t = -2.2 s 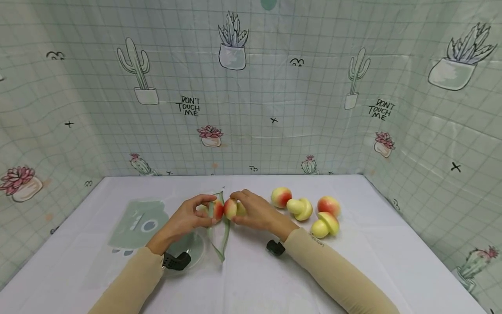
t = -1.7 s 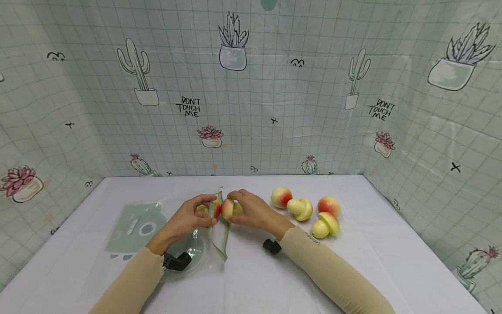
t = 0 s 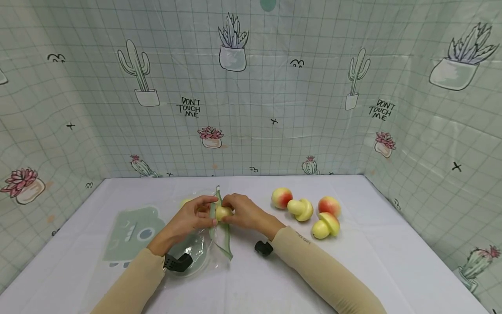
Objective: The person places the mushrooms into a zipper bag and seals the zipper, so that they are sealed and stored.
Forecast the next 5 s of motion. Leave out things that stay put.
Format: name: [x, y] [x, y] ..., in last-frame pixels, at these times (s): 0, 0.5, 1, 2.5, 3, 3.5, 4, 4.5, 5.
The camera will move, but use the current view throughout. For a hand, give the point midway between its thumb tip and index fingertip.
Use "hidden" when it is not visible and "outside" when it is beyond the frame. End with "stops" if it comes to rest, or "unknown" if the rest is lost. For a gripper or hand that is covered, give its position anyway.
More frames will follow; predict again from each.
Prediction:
right hand: [226, 213] [225, 211] [226, 211] [246, 204] [261, 204] [272, 204] [284, 202] [293, 203] [297, 206]

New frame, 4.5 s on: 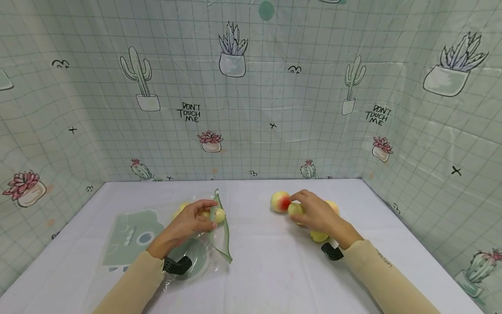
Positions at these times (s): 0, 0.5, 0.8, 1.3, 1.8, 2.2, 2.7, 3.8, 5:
yellow toy mushroom with red cap: [297, 212] [298, 212] [298, 212] [297, 213] [289, 216] [283, 217] [277, 217] [270, 218] [271, 218]
right hand: [292, 207] [296, 209] [296, 211] [295, 212] [287, 214] [281, 214] [277, 212] [275, 215] [273, 214]

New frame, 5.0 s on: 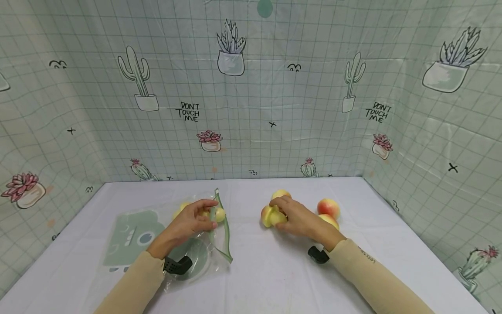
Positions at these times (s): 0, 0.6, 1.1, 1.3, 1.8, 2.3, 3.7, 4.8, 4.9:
yellow toy mushroom with red cap: [183, 210] [183, 210] [183, 210] [183, 210] [183, 210] [183, 210] [179, 212] [171, 215] [171, 215]
yellow toy mushroom with red cap: [272, 216] [271, 216] [269, 215] [267, 215] [259, 216] [249, 214] [234, 217] [225, 218] [224, 218]
right hand: [274, 213] [273, 214] [271, 213] [269, 212] [262, 212] [251, 210] [239, 212] [229, 218] [228, 218]

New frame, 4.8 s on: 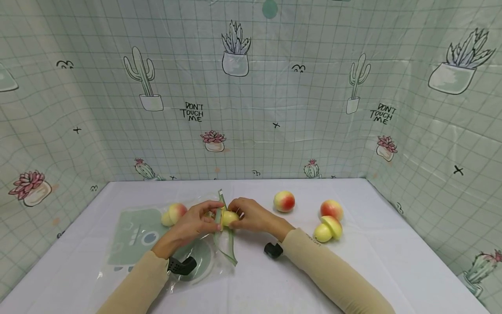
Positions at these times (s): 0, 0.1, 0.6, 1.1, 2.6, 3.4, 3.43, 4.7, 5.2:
right hand: [232, 218] [231, 218] [229, 218] [230, 217] [231, 212] [250, 205] [250, 205] [276, 194] [282, 197]

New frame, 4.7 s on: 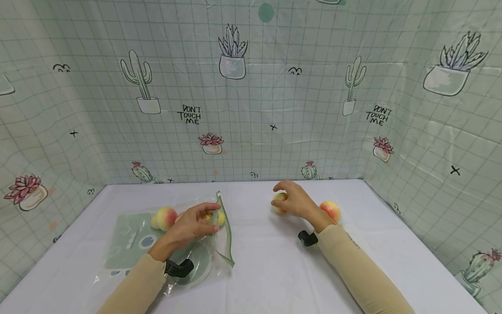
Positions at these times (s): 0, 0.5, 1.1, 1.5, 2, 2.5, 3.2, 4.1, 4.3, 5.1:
yellow toy mushroom with red cap: [280, 203] [280, 202] [275, 204] [271, 206] [268, 206] stops
right hand: [274, 196] [280, 199] [277, 201] [273, 202] [271, 203] [269, 204] stops

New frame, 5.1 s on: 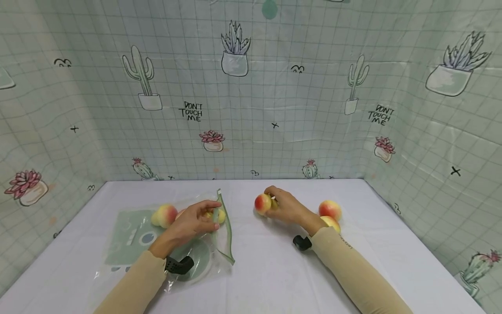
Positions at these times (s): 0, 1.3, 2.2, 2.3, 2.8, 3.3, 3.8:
yellow toy mushroom with red cap: [265, 204] [255, 208] [240, 214] [239, 214] [235, 214] [232, 214] [229, 215]
right hand: [266, 202] [256, 208] [242, 213] [241, 213] [237, 213] [233, 213] [228, 214]

